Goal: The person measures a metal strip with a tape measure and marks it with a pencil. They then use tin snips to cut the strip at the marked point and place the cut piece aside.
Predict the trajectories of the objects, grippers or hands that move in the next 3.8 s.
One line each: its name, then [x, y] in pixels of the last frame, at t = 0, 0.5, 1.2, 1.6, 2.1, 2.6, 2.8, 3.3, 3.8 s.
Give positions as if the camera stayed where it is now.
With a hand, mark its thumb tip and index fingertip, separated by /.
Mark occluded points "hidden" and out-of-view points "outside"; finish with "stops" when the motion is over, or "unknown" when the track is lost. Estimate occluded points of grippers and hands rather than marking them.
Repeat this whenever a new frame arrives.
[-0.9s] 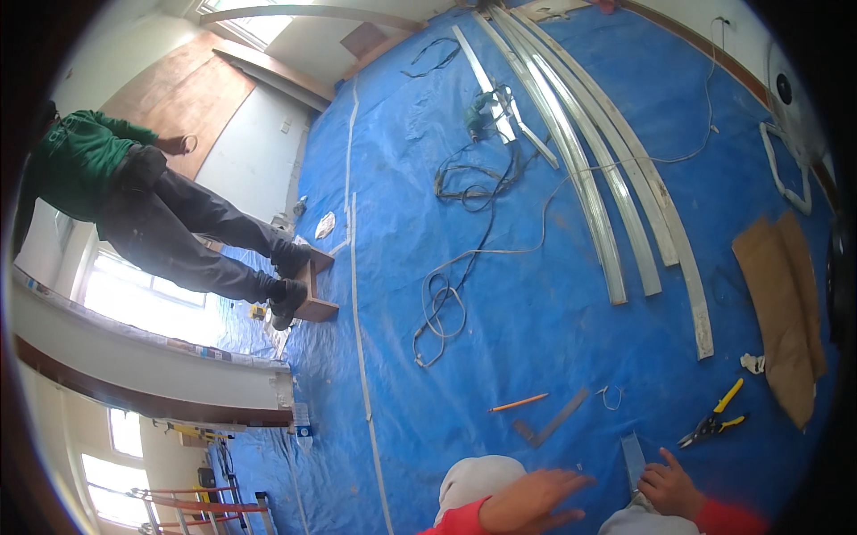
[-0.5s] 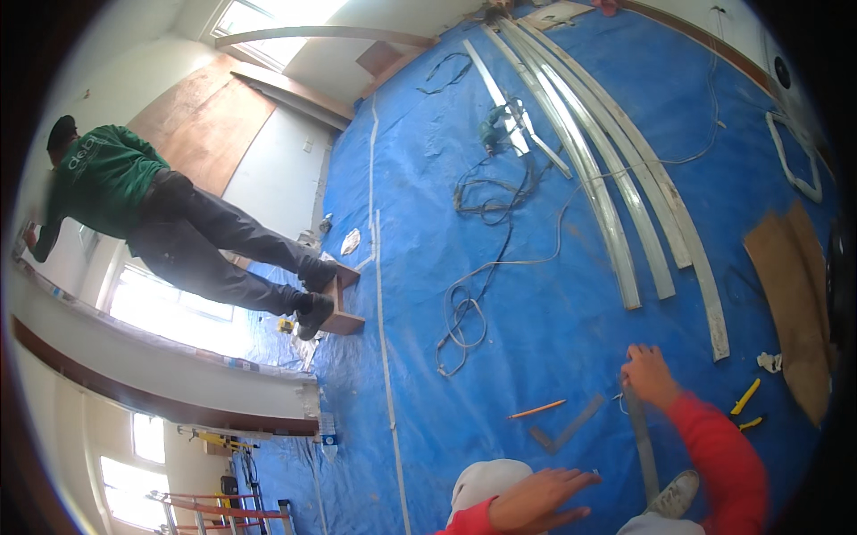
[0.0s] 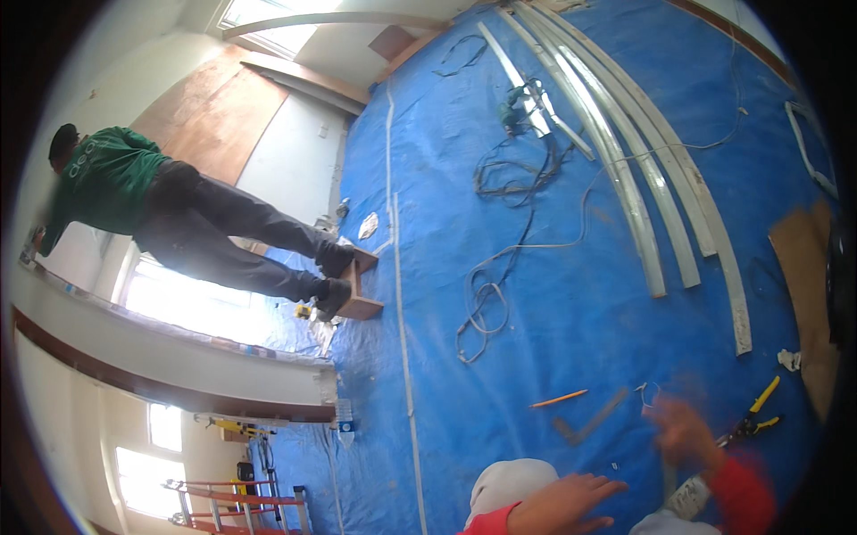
short silver metal strip: [668, 461] [667, 447] hidden hidden [655, 405] [662, 407] [640, 394] [562, 390] [536, 406]
left hand: [602, 526]/[622, 488] [605, 531]/[628, 494] [597, 507]/[612, 471] [599, 508]/[614, 472] [523, 413]/[517, 376] [617, 445]/[647, 386] [607, 404]/[621, 389] [561, 402]/[559, 405] [528, 391]/[549, 413]
right hand: [661, 449]/[664, 445] [659, 407]/[662, 400] [669, 492]/[666, 487] [644, 384]/[649, 371] [716, 401]/[714, 392] [699, 402]/[702, 385] [674, 403]/[670, 385] [686, 468]/[691, 454] [667, 398]/[667, 378]

